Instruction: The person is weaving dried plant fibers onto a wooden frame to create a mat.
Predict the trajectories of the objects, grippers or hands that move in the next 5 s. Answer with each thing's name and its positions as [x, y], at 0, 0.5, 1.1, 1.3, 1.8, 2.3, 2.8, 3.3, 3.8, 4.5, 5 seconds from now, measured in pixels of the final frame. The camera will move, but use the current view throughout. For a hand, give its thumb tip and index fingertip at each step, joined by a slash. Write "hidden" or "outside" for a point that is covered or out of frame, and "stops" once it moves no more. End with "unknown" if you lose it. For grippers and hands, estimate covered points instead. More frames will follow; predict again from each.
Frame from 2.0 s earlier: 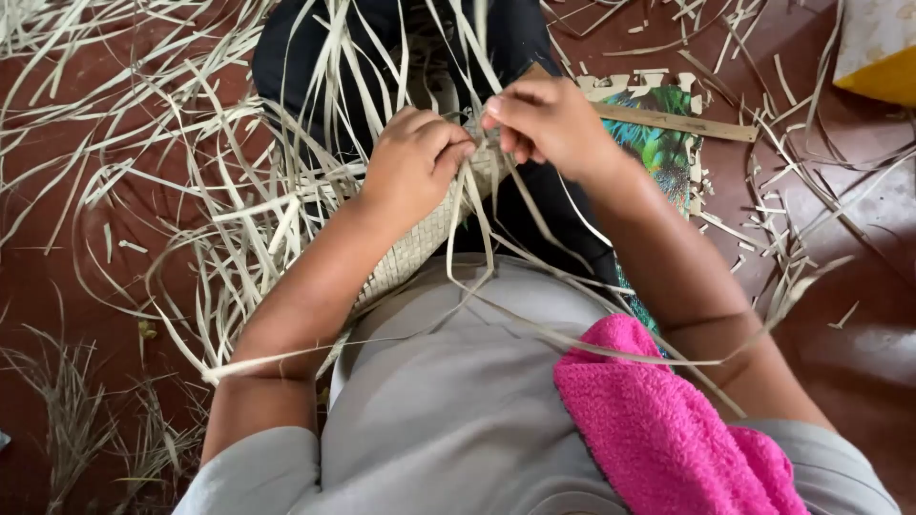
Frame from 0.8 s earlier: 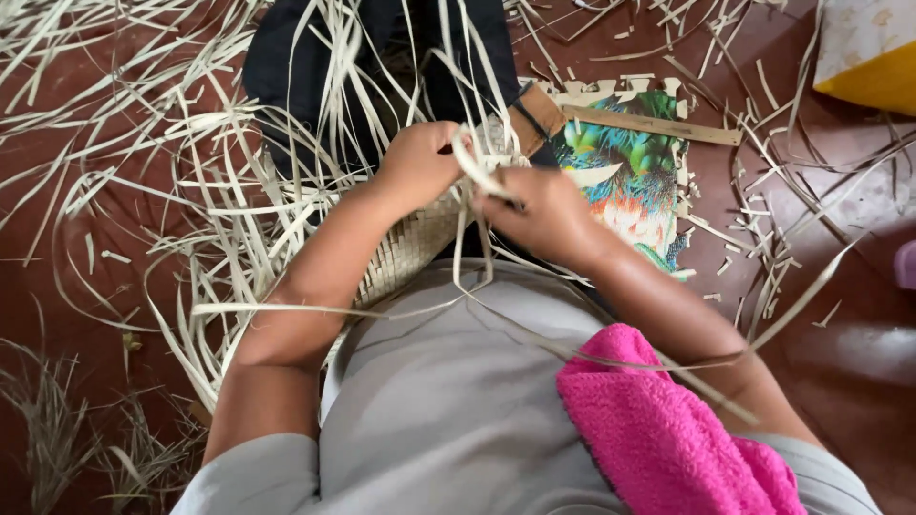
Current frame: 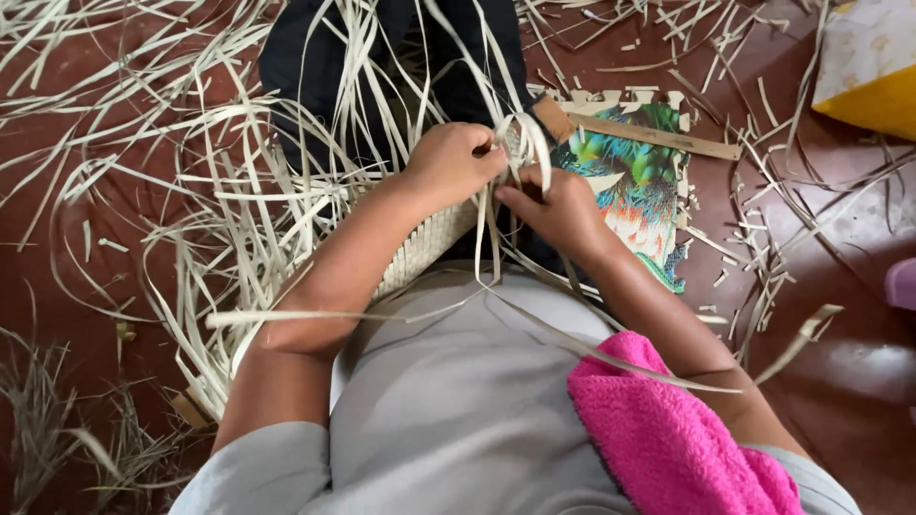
woven fiber mat on wooden frame: [415, 243] [417, 242] [416, 239] [417, 232] [417, 233] [421, 236] [422, 229] [427, 223] [417, 230] stops
left hand: [507, 157]/[480, 171] [497, 155]/[483, 155] [497, 153]/[474, 171] [490, 143]/[486, 152] [495, 144]/[467, 161] [508, 152]/[492, 155] [499, 155]/[500, 169] [512, 146]/[509, 146] [498, 147]/[496, 157] [507, 149]/[509, 157] [508, 147]/[502, 148]
right hand: [502, 197]/[513, 193] [523, 126]/[517, 142] [510, 139]/[514, 141] [529, 101]/[536, 97] [568, 148]/[572, 143] [552, 100]/[534, 115] [532, 133]/[532, 133] [534, 133]/[533, 134] [517, 193]/[522, 184] [643, 100]/[631, 82] [520, 239]/[511, 199]

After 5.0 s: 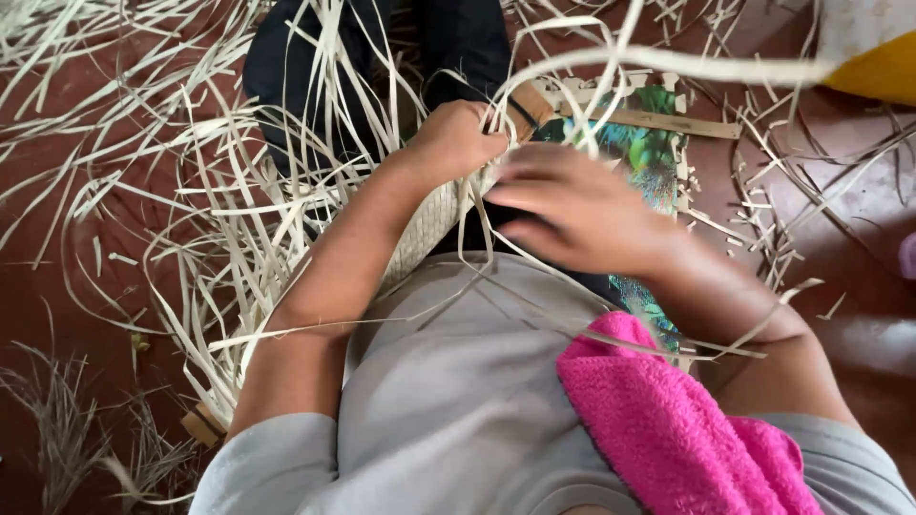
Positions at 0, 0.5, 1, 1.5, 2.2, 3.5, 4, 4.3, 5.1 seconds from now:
left hand: [498, 139]/[493, 140] outside [504, 132]/[468, 156] [509, 159]/[485, 169] [507, 150]/[469, 167] [459, 10]/outside [529, 118]/[518, 120] [498, 138]/[499, 133] [354, 120]/[350, 108]
right hand: [509, 228]/[496, 189] [539, 231]/[544, 224] [584, 216]/[582, 209] [639, 257]/[653, 236] [532, 166]/[532, 151] [526, 145]/[527, 142] [525, 142]/[523, 134] [531, 149]/[522, 144] [522, 144]/[518, 141]

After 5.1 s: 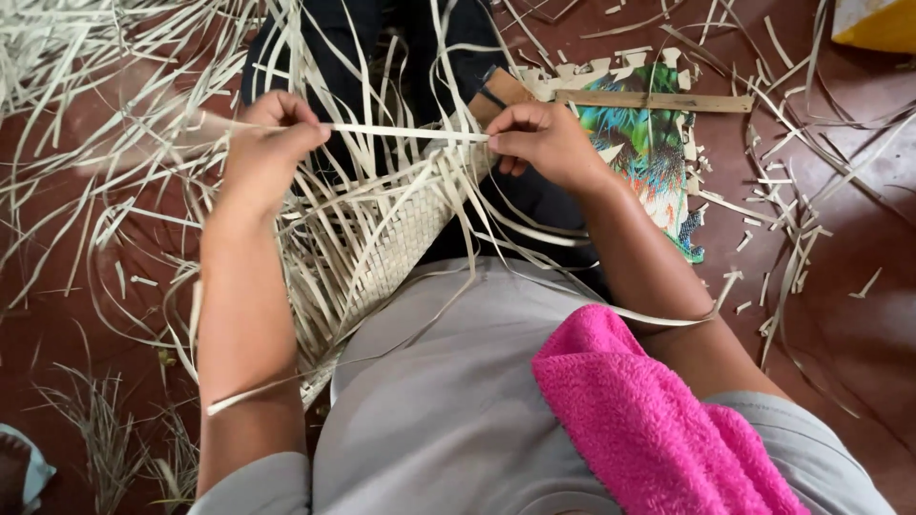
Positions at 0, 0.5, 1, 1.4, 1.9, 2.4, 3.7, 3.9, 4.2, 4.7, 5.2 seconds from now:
left hand: [323, 136]/[316, 124] [322, 170]/[265, 137] [493, 144]/[488, 137] [499, 142]/[496, 138] [501, 133]/[497, 128] [488, 166]/[488, 151] [482, 144]/[448, 151] [473, 144]/[466, 154] [485, 148]/[477, 151] [474, 145]/[476, 139] [477, 146]/[465, 151]
right hand: [496, 144]/[492, 142] [495, 136]/[491, 132] [513, 144]/[506, 137] [517, 152]/[514, 142] [518, 152]/[514, 149] [509, 146]/[503, 141] [507, 144]/[508, 138] [488, 183]/[509, 160] [508, 156]/[506, 145] unknown

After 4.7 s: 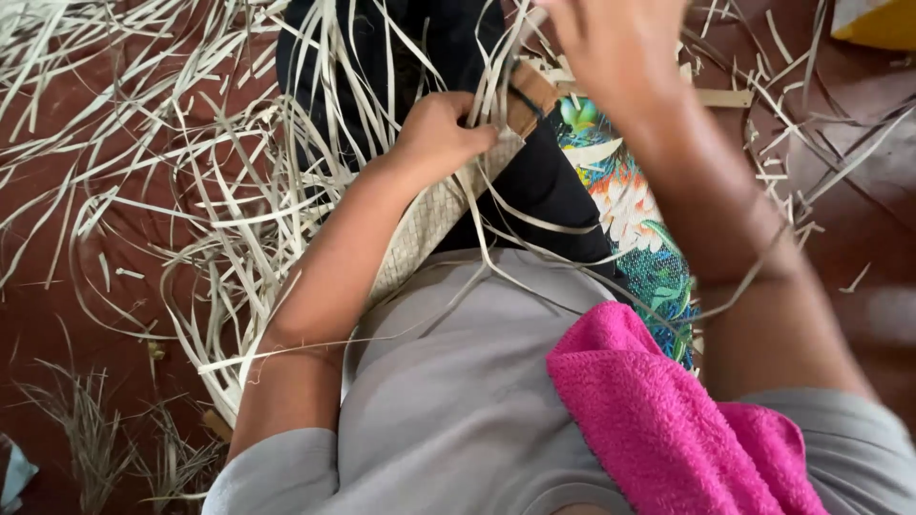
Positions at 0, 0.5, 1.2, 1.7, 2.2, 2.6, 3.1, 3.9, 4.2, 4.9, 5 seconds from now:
left hand: [487, 135]/[488, 130] [488, 137]/[475, 142] [491, 131]/[478, 135] [486, 159]/[464, 135] [486, 150]/[466, 141] [488, 158]/[466, 134] [493, 140]/[489, 124] [493, 125]/[491, 125] [484, 127]/[480, 127] [470, 123]/[468, 135] [470, 123]/[467, 132]

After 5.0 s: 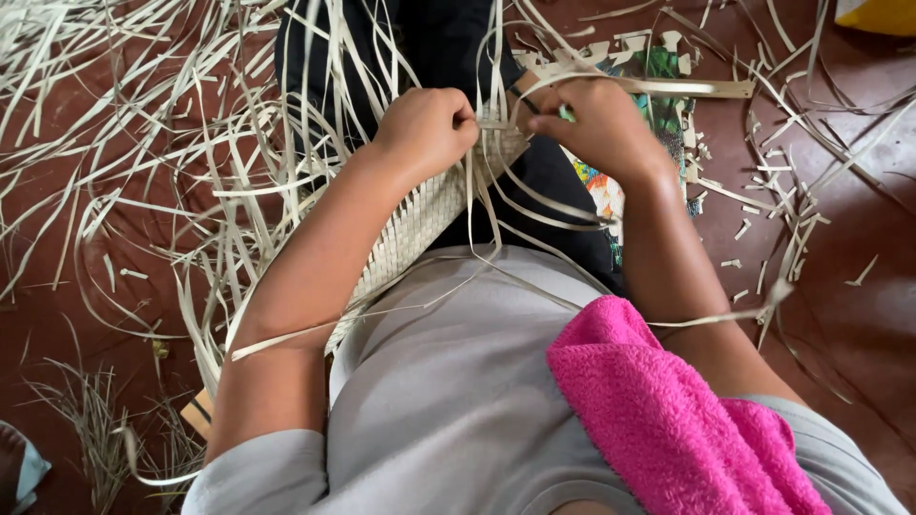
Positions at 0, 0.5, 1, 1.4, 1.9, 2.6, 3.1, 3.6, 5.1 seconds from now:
left hand: [464, 125]/[462, 134] [459, 135]/[455, 127] [462, 130]/[461, 125] [462, 131]/[467, 140] [466, 131]/[471, 138] [467, 135]/[470, 151] [472, 130]/[471, 136] [471, 142]/[470, 140] [480, 140]/[481, 153]
right hand: [534, 124]/[546, 122] [488, 114]/[488, 129] [477, 132]/[483, 126] [475, 160]/[469, 153] [483, 182]/[503, 171] [483, 171]/[499, 168] [496, 150]/[508, 144] unknown

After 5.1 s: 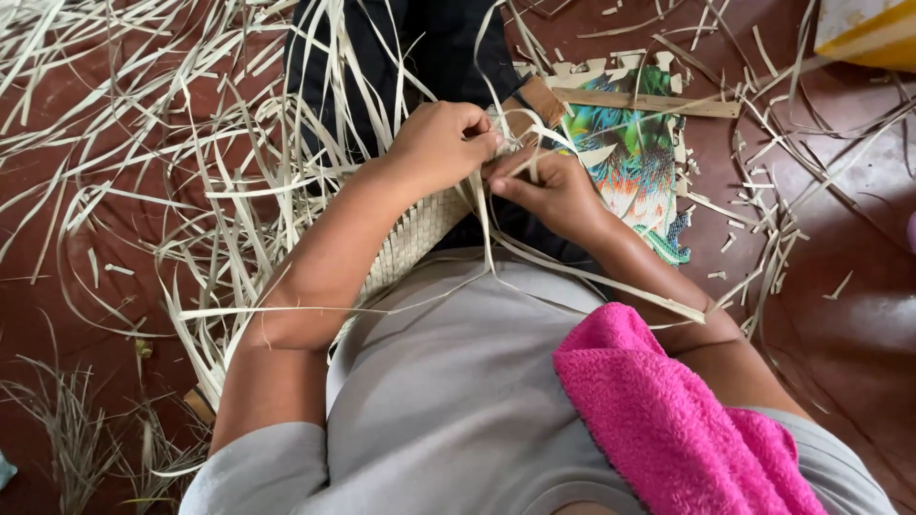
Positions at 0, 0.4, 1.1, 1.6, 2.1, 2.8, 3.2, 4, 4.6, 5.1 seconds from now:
left hand: [488, 141]/[488, 153] [492, 134]/[480, 146] [493, 139]/[484, 141] [491, 138]/[481, 145] [490, 138]/[486, 137] [496, 135]/[495, 130] [486, 137]/[492, 134] [503, 139]/[502, 142] [517, 74]/[521, 84] outside/[465, 6]
right hand: [493, 190]/[493, 182] [516, 178]/[516, 178] [528, 88]/[514, 95] [521, 107]/[524, 111] [519, 115]/[519, 107] [535, 139]/[544, 124] [521, 134]/[517, 120] [583, 52]/[606, 24] [517, 180]/[515, 150] [594, 148]/[584, 135]

